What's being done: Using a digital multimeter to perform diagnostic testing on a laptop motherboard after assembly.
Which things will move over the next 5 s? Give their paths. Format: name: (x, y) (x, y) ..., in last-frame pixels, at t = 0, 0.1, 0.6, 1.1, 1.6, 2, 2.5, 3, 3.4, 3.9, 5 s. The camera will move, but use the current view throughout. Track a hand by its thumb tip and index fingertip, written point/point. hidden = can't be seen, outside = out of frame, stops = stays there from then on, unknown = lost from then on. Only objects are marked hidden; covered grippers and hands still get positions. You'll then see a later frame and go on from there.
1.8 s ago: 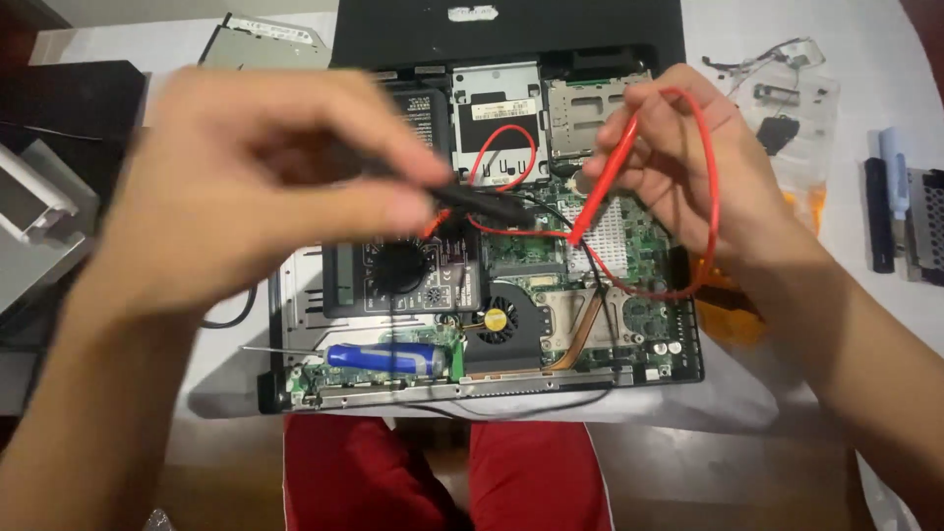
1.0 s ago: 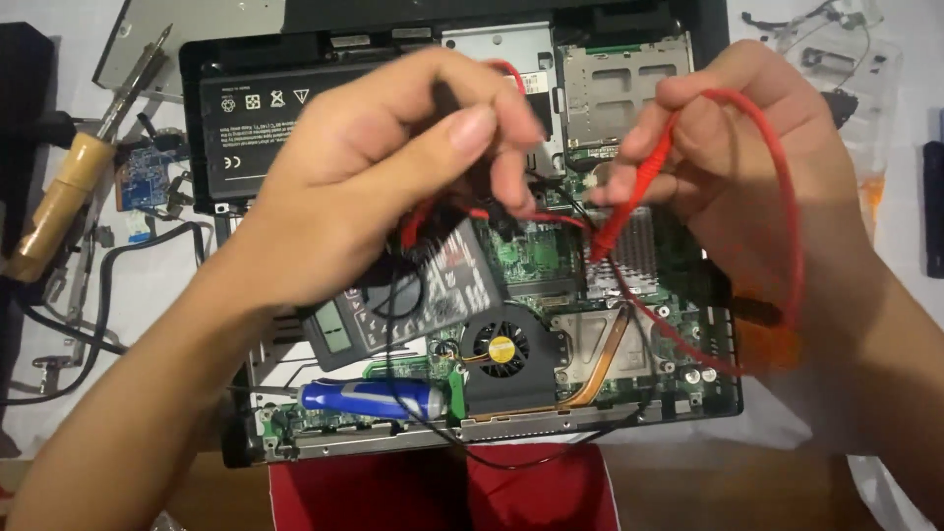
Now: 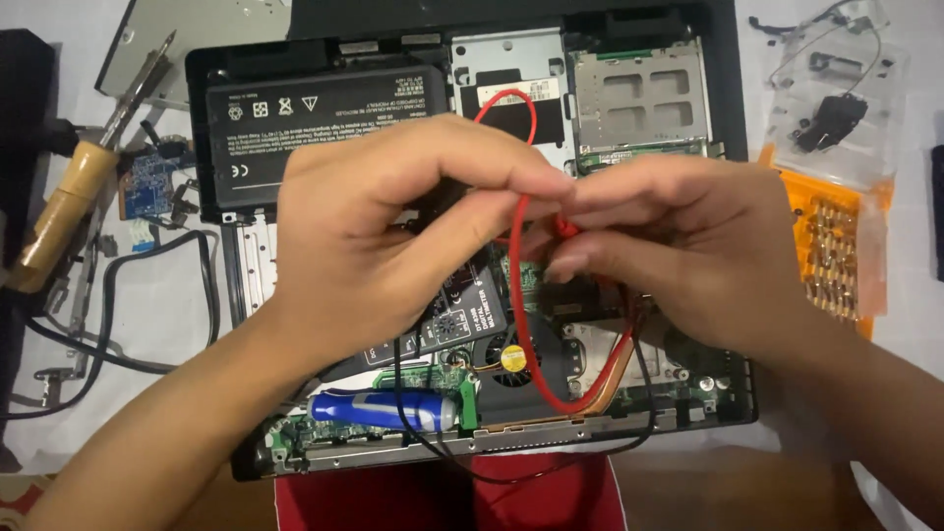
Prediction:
red multimeter probe: (583, 251) (594, 258) (608, 247) (672, 176) (664, 171) (777, 86) (834, 39) (794, 6) (781, 112) (739, 113) (767, 82)
black multimeter probe: (435, 199) (431, 201) (445, 185) (450, 165) hidden hidden hidden hidden hidden hidden (497, 222)
black digital multimeter: (420, 313) (420, 313) (420, 313) (420, 313) (420, 313) (440, 295) (366, 317) (471, 285) (483, 317) stops
left hand: (520, 178)/(550, 183) (517, 178)/(551, 186) (526, 176)/(566, 129) (460, 118)/(464, 118) (295, 82)/(265, 73) (357, 322)/(523, 333) (329, 204)/(451, 307) (445, 365)/(425, 219) (439, 385)/(463, 238) (449, 325)/(470, 222) (568, 274)/(580, 252)
right hand: (557, 255)/(552, 203) (562, 247)/(556, 200) (611, 187)/(607, 185) (735, 69)/(705, 68) (701, 99)/(672, 95) outside outside outside (799, 43)/(792, 44) (724, 39)/(737, 47) outside

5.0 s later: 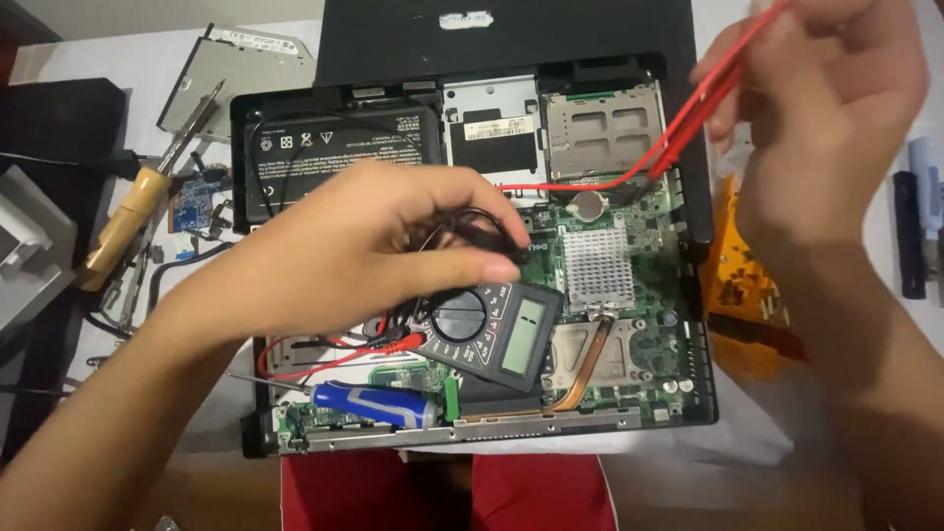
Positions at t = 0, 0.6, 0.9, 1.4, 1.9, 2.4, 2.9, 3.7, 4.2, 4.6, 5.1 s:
red multimeter probe: (696, 118) (663, 134) (658, 144) (670, 136) (646, 172) (675, 177) (685, 197) (671, 197) (670, 194) (667, 200) (658, 203)
black multimeter probe: (484, 239) (477, 155) (486, 181) (476, 180) (392, 131) (371, 137) (362, 171) (356, 170) (367, 155) (375, 184) (376, 186)
left hand: (512, 269)/(528, 254) (513, 188)/(511, 180) (512, 207)/(513, 189) (503, 199)/(504, 184) (435, 146)/(416, 173) (408, 148)/(379, 179) (400, 183)/(383, 189) (392, 187)/(384, 192) (398, 181)/(391, 187) (398, 190)/(386, 199) (402, 199)/(378, 201)
right hand: (761, 19)/(773, 39) (734, 45)/(735, 53) (722, 56)/(724, 62) (730, 52)/(736, 57) (685, 98)/(685, 87) (726, 96)/(707, 110) (731, 126)/(710, 137) (735, 125)/(701, 121) (727, 125)/(700, 125) (726, 130)/(703, 132) (724, 125)/(697, 162)

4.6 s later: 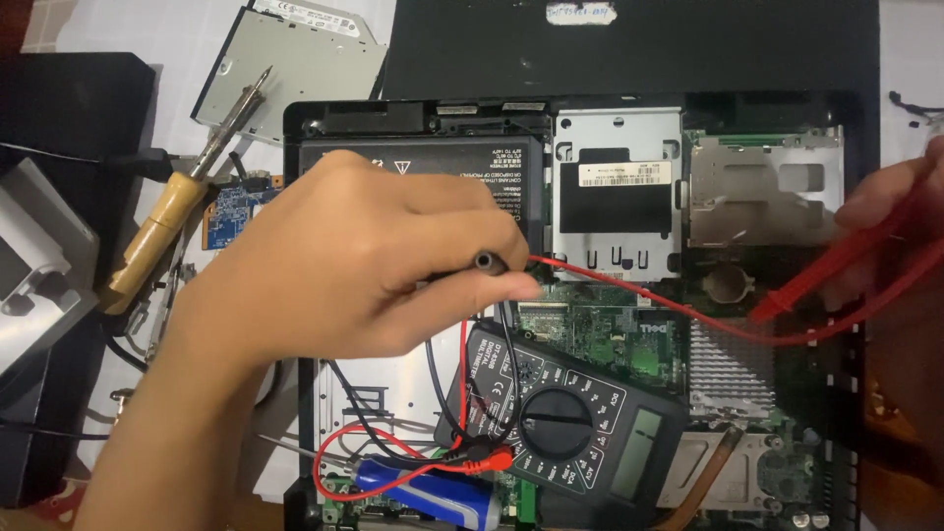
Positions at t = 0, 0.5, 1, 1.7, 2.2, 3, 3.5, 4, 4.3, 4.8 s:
red multimeter probe: (819, 273) (809, 277) (799, 279) (731, 280) (719, 272) (699, 282) (697, 280) (686, 278) stops
black multimeter probe: (487, 264) (486, 266) (501, 307) (483, 277) (488, 281) (504, 292) stops
left hand: (525, 286)/(493, 277) (526, 295)/(482, 280) (503, 303)/(532, 295) (516, 310)/(521, 298) (526, 324)/(523, 308) (531, 331)/(537, 307) (530, 329)/(542, 305) (526, 324)/(540, 298) stops
right hand: (938, 203)/(891, 195) (938, 197)/(880, 236) outside/(905, 160) (838, 208)/(837, 216) (814, 211)/(824, 217) (791, 229)/(750, 249) (788, 231)/(794, 246) (766, 246)/(784, 242) stops

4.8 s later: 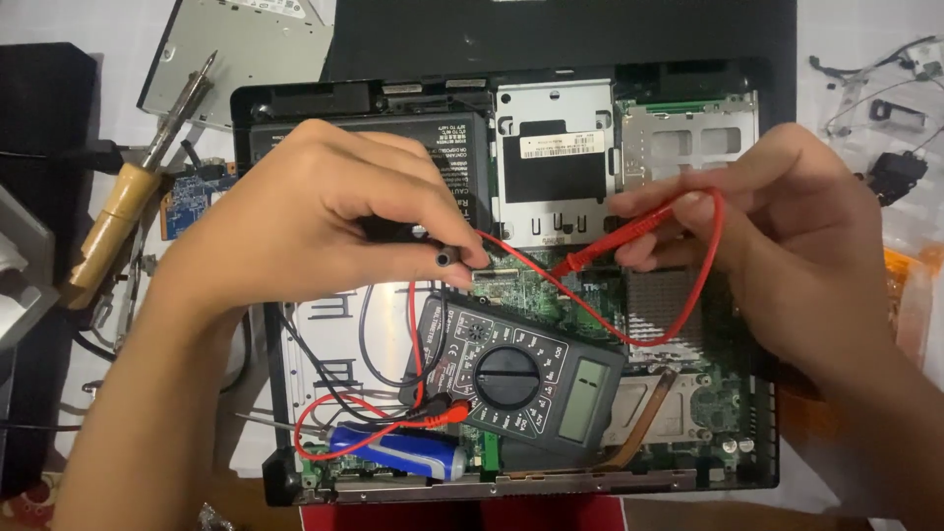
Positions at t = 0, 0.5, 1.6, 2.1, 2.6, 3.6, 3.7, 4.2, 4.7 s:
red multimeter probe: (617, 237) (629, 224) (637, 243) (646, 236) (653, 242) (638, 243) (637, 245) (622, 262) (621, 257)
black multimeter probe: (444, 257) (445, 258) (445, 258) (433, 244) (454, 270) (451, 272) (457, 282) (468, 300) (470, 290)
left hand: (466, 287)/(479, 264) (471, 283)/(479, 268) (468, 277)/(480, 265) (463, 278)/(475, 254) (489, 310)/(488, 287) (484, 318)/(482, 300) (484, 324)/(488, 309) (487, 339)/(494, 325) (490, 338)/(492, 322)
right hand: (683, 204)/(706, 198) (711, 186)/(728, 183) (720, 227)/(731, 212) (735, 212)/(771, 206) (741, 193)/(775, 197) (741, 191)/(737, 177) (745, 193)/(731, 174) (697, 215)/(722, 227) (697, 203)/(701, 208)

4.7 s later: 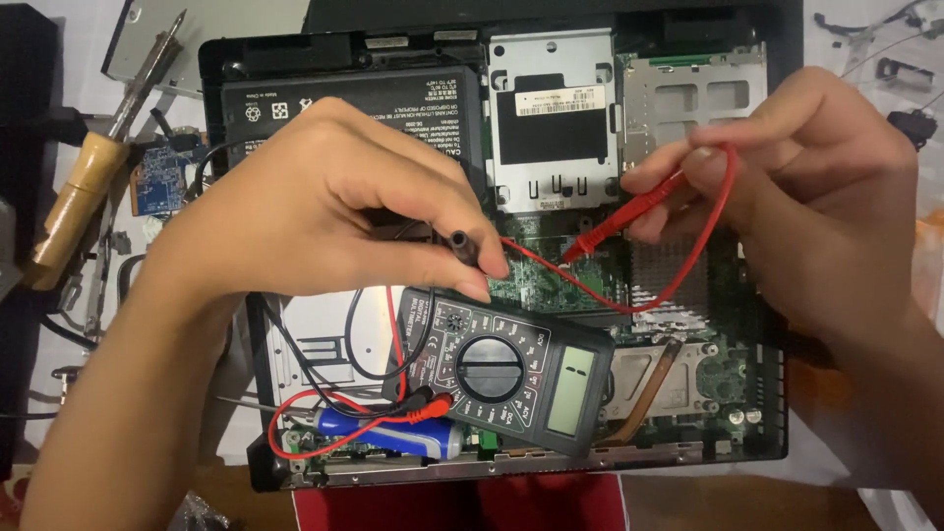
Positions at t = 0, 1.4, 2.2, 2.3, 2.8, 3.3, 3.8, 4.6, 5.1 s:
red multimeter probe: (622, 215) (630, 219) (634, 216) (633, 216) (632, 217) (632, 216) (630, 218) (655, 236) (654, 233)

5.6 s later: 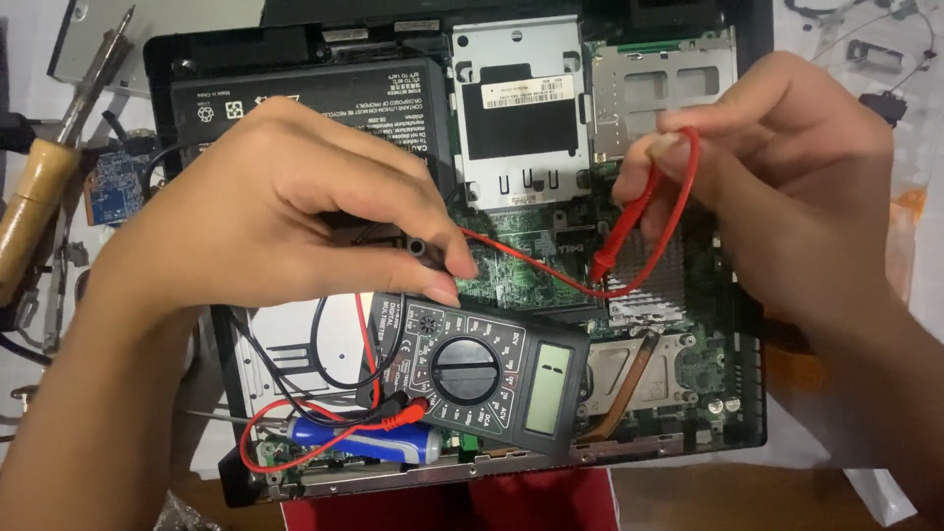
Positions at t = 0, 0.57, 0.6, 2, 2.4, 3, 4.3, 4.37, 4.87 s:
red multimeter probe: (624, 226) (629, 221) (628, 221) (608, 204) (608, 205) (641, 189) (703, 133) (705, 129) (698, 134)
right hand: (668, 139)/(681, 145) (673, 131)/(683, 138) (672, 134)/(682, 139) (673, 135)/(681, 139) (670, 138)/(683, 141) (723, 91)/(730, 105) (800, 15)/(779, 46) (804, 9)/(784, 42) (799, 17)/(770, 44)

